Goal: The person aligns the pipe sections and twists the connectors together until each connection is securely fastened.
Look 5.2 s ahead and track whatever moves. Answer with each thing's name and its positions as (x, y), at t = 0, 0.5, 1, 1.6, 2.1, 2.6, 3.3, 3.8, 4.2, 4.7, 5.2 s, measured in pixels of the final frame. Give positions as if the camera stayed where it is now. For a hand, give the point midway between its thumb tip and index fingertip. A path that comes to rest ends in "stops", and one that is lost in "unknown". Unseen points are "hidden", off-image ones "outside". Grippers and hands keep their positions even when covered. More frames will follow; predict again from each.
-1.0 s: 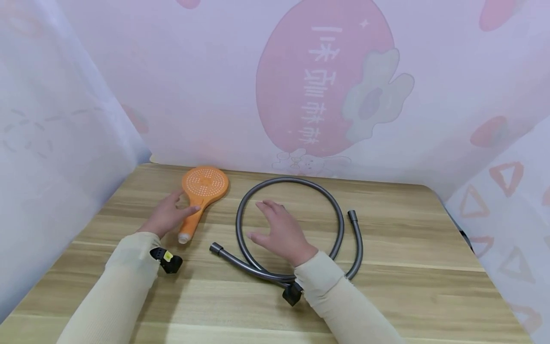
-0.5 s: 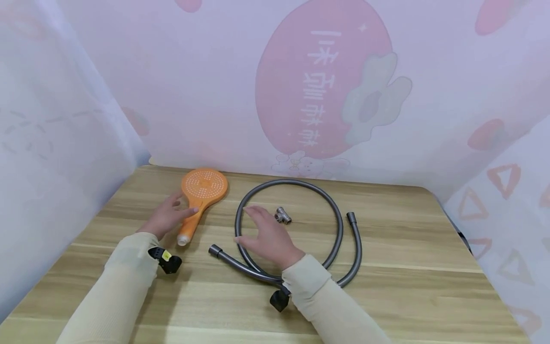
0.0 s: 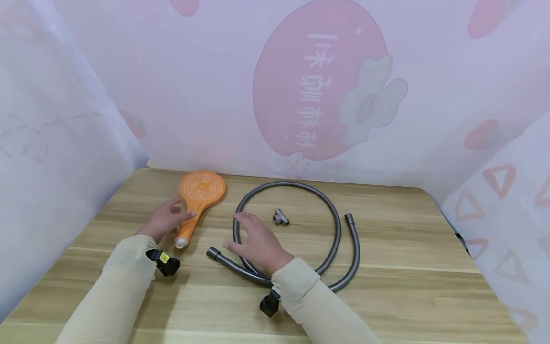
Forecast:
left hand: (180, 204) (182, 206) (185, 207) (185, 210) (185, 213) (184, 211) (184, 211) (185, 211) (185, 211) stops
right hand: (220, 227) (215, 229) (205, 233) (201, 241) (200, 246) (202, 248) (205, 251) (207, 252) (206, 249) (205, 245) (206, 243)

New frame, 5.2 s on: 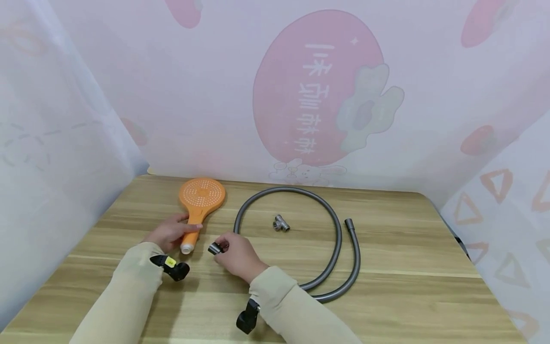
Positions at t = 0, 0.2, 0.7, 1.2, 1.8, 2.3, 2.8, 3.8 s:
orange shower head: (198, 207) (199, 207) (197, 203) (194, 198) (195, 194) (195, 189) (193, 186) (194, 180)
left hand: (188, 220) (188, 220) (187, 216) (186, 213) (189, 209) (192, 207) (194, 204) (199, 198)
right hand: (207, 249) (207, 248) (209, 247) (208, 247) (212, 245) (215, 244) (219, 242) (228, 238)

